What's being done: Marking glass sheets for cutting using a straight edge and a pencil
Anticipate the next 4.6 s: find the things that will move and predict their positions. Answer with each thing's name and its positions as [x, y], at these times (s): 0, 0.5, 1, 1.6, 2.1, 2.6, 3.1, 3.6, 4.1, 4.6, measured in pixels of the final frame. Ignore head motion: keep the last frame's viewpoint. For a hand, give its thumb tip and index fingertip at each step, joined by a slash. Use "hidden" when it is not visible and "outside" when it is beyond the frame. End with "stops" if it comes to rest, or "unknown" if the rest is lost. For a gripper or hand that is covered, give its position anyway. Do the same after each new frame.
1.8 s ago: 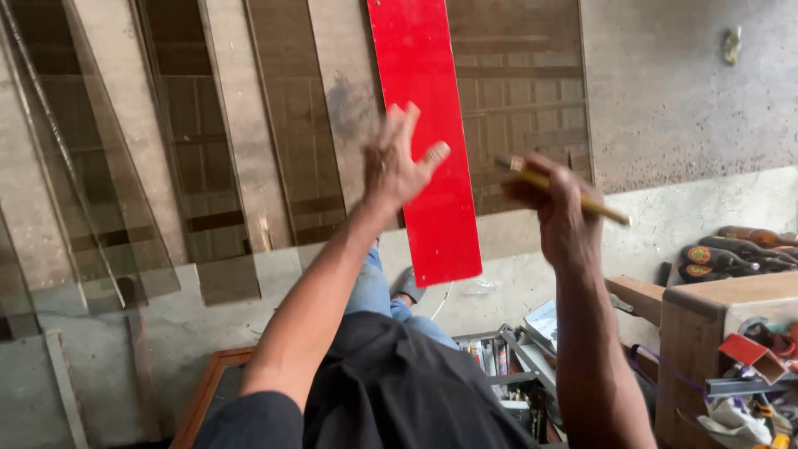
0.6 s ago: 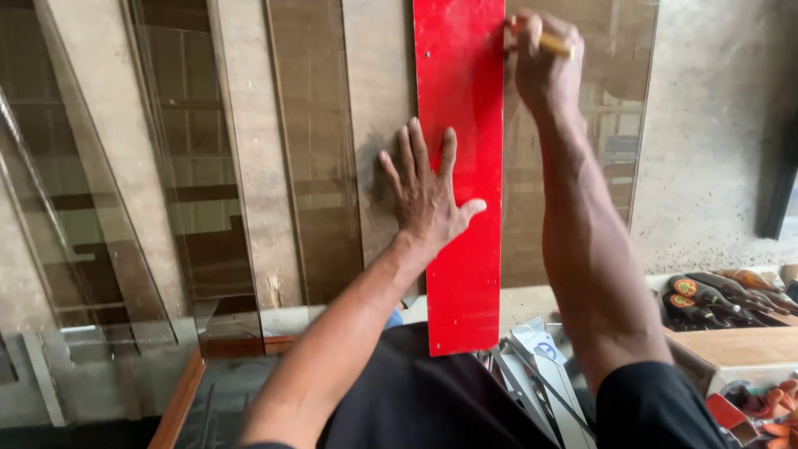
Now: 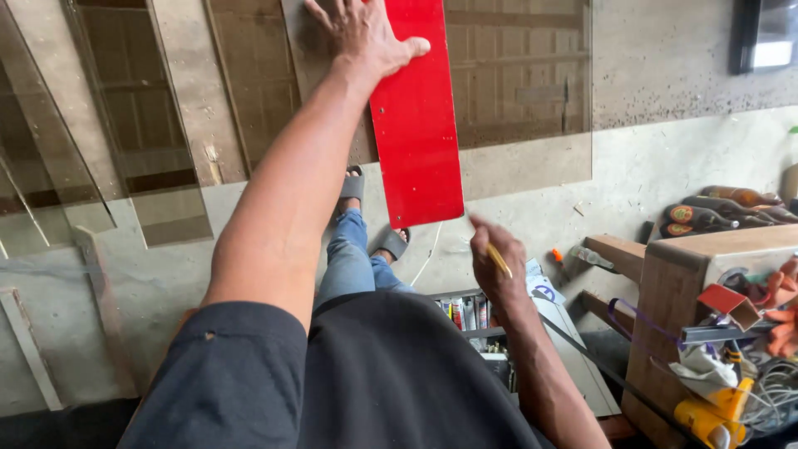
red straight edge board: [409, 56] [409, 56] [409, 56] outside [292, 42] [415, 25] [437, 6] [444, 22] stops
yellow pencil-style glass cutter: [496, 258] [466, 204] [464, 179] [459, 239] [459, 283] [484, 299] [547, 284] [699, 139] [630, 176] outside
tinted glass strip: hidden hidden hidden hidden [341, 44] [293, 28] stops
left hand: [428, 46]/outside [478, 176]/[465, 128] [471, 183]/[464, 133] [422, 175]/[405, 183] [313, 192]/[309, 207] [405, 157]/[404, 189] [467, 87]/[426, 17] [582, 163]/[572, 173] [555, 123]/[557, 117] [491, 31]/outside
right hand: [482, 229]/[472, 216] [472, 213]/[462, 210] [485, 183]/[460, 193] [495, 210]/[453, 214] [474, 264]/[453, 274] [495, 285]/[479, 292] [533, 281]/[524, 278] [710, 124]/[683, 110] [628, 133]/[580, 120] outside

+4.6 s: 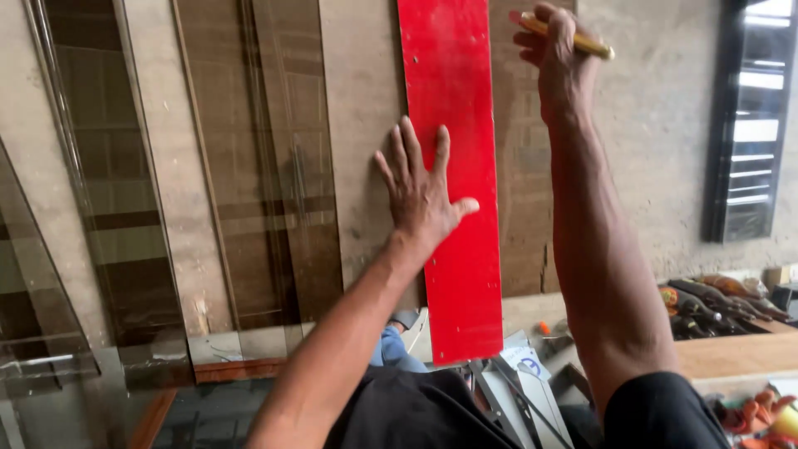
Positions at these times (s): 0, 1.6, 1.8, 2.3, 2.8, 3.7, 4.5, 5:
red straight edge board: [454, 131] [454, 131] [454, 131] [454, 131] [454, 131] [454, 131] [387, 169] [331, 159]
yellow pencil-style glass cutter: [565, 36] [509, 402] [511, 351] [493, 327] [490, 324] [487, 313] [485, 387] [518, 392]
right hand: [558, 19]/[531, 14] [496, 399]/[499, 415] [507, 361]/[502, 363] [520, 321]/[493, 317] [513, 317]/[490, 325] [517, 318]/[491, 315] [511, 376]/[475, 380] [501, 390]/[489, 387]

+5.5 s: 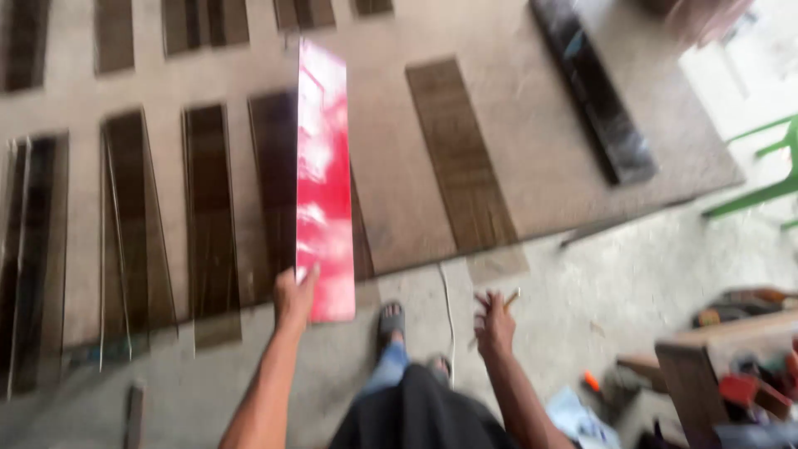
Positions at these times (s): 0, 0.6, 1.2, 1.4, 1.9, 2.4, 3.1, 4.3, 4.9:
red straight edge board: [324, 181] [318, 165] [426, 163] [428, 162] [431, 160] [447, 157] [451, 174] stops
yellow pencil-style glass cutter: [501, 312] [503, 297] [524, 310] [547, 326] [545, 293] [540, 284] [607, 235] [544, 173] [475, 46]
tinted glass strip: [346, 208] [317, 185] stops
left hand: [316, 266]/[314, 283] [312, 250]/[310, 267] [434, 251]/[427, 266] [427, 246]/[408, 244] [443, 197]/[405, 166] [468, 212]/[441, 165] [530, 241]/[529, 250] [463, 168]/[431, 138] [468, 181]/[449, 122]
right hand: [500, 292]/[489, 294] [500, 271]/[493, 273] [525, 282]/[514, 286] [541, 295]/[532, 301] [540, 264]/[531, 272] [529, 262]/[524, 265] [625, 213]/[603, 210] [534, 159]/[516, 162] [463, 38]/[455, 46]

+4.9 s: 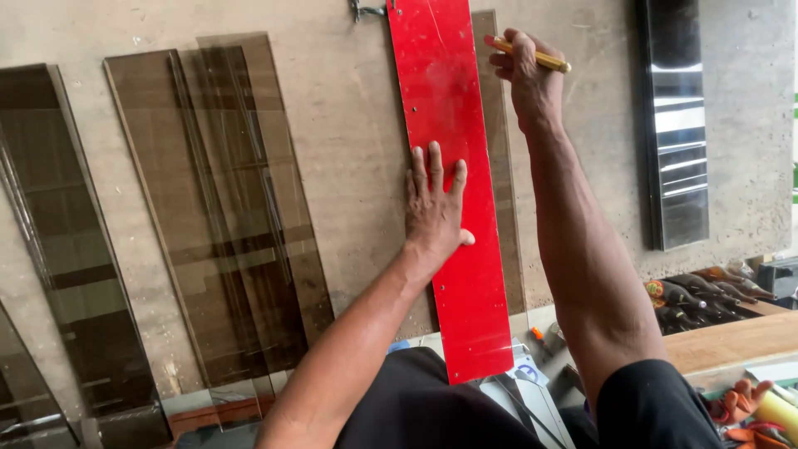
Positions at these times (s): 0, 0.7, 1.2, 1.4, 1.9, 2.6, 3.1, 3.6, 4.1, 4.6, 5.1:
yellow pencil-style glass cutter: [534, 55] [504, 24] [522, 204] [531, 303] [518, 417] [508, 358] [509, 357] [508, 356] [508, 360] [533, 416] [539, 402]
left hand: [475, 245]/[463, 159] [473, 246]/[462, 162] [473, 241]/[458, 158] [472, 238]/[456, 155] [459, 214]/[430, 182] [525, 341]/[523, 289] [523, 342]/[522, 289] [523, 342]/[520, 288] [523, 342]/[520, 289] [536, 421]/[527, 408] [525, 418]/[532, 410]
right hand: [518, 38]/[498, 36] [490, 17]/[471, 21] [513, 192]/[497, 182] [524, 290]/[511, 273] [504, 402]/[505, 416] [520, 337]/[504, 335] [521, 332]/[509, 341] [521, 331]/[509, 341] [523, 332]/[507, 341] [532, 428]/[527, 410] [558, 386]/[549, 390]

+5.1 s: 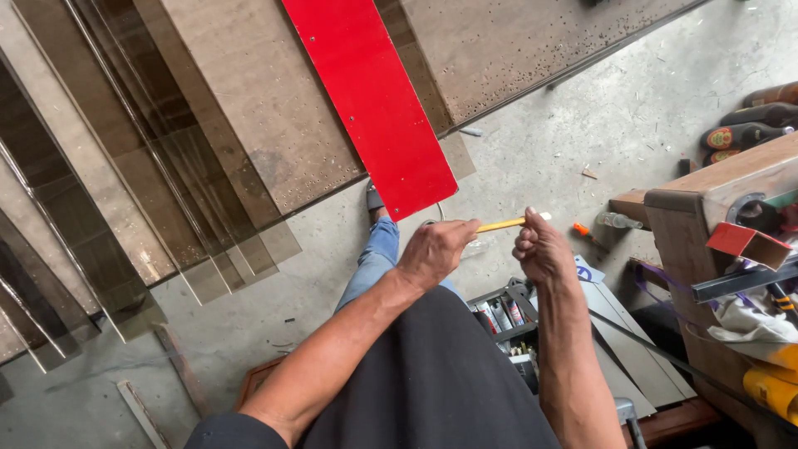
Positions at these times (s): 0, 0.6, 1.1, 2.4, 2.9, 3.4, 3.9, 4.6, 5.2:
red straight edge board: [359, 75] [359, 75] [359, 75] [359, 75] [359, 75] [359, 75] [359, 75] [352, 102] [298, 125]
yellow pencil-style glass cutter: [501, 224] [505, 228] [500, 163] [473, 259] [463, 196] [457, 179] [454, 177] [498, 206] [497, 214]
left hand: [474, 234]/[483, 227] [478, 238]/[484, 236] [403, 186]/[399, 198] [465, 237]/[463, 246] [448, 145]/[445, 117] [455, 157]/[448, 120] [453, 160]/[446, 123] [365, 183]/[365, 206] [303, 181]/[317, 200]
right hand: [528, 209]/[523, 219] [532, 204]/[524, 217] [532, 143]/[522, 155] [480, 272]/[474, 262] [471, 185]/[459, 177] [466, 157]/[454, 174] [465, 157]/[454, 174] [497, 190]/[495, 190] [503, 234]/[502, 216]

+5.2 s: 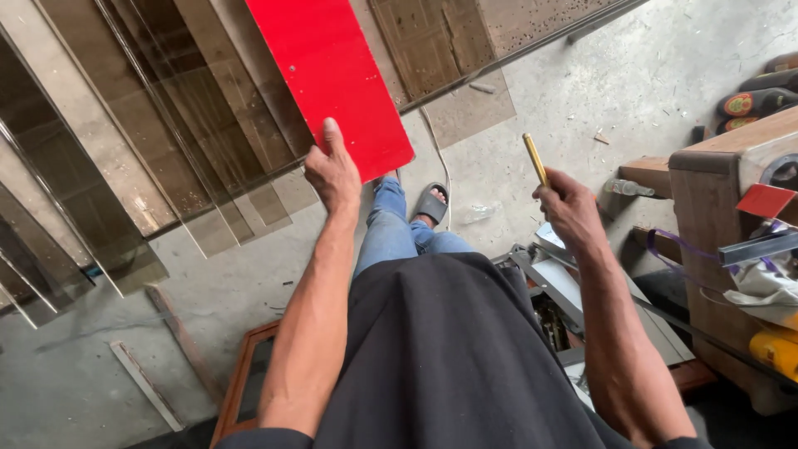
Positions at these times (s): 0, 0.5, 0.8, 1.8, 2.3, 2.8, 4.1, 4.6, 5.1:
red straight edge board: [322, 56] [355, 77] stops
yellow pencil-style glass cutter: [539, 168] [508, 214] [552, 178] [537, 84] [540, 88] [538, 87] outside stops
tinted glass sheet: [433, 44] [433, 44] [433, 44] [433, 44] [433, 44] [433, 44] outside outside hidden
left hand: [328, 122]/[340, 148] [496, 214]/[489, 206] [514, 186]/[506, 204] [458, 122]/[478, 131] [455, 122]/[475, 131] [453, 123]/[475, 132] outside unknown
right hand: [545, 189]/[543, 170] [532, 228]/[518, 212] [587, 176]/[577, 167] [577, 54]/[560, 64] [582, 55]/[565, 67] [582, 58]/[564, 69] outside unknown

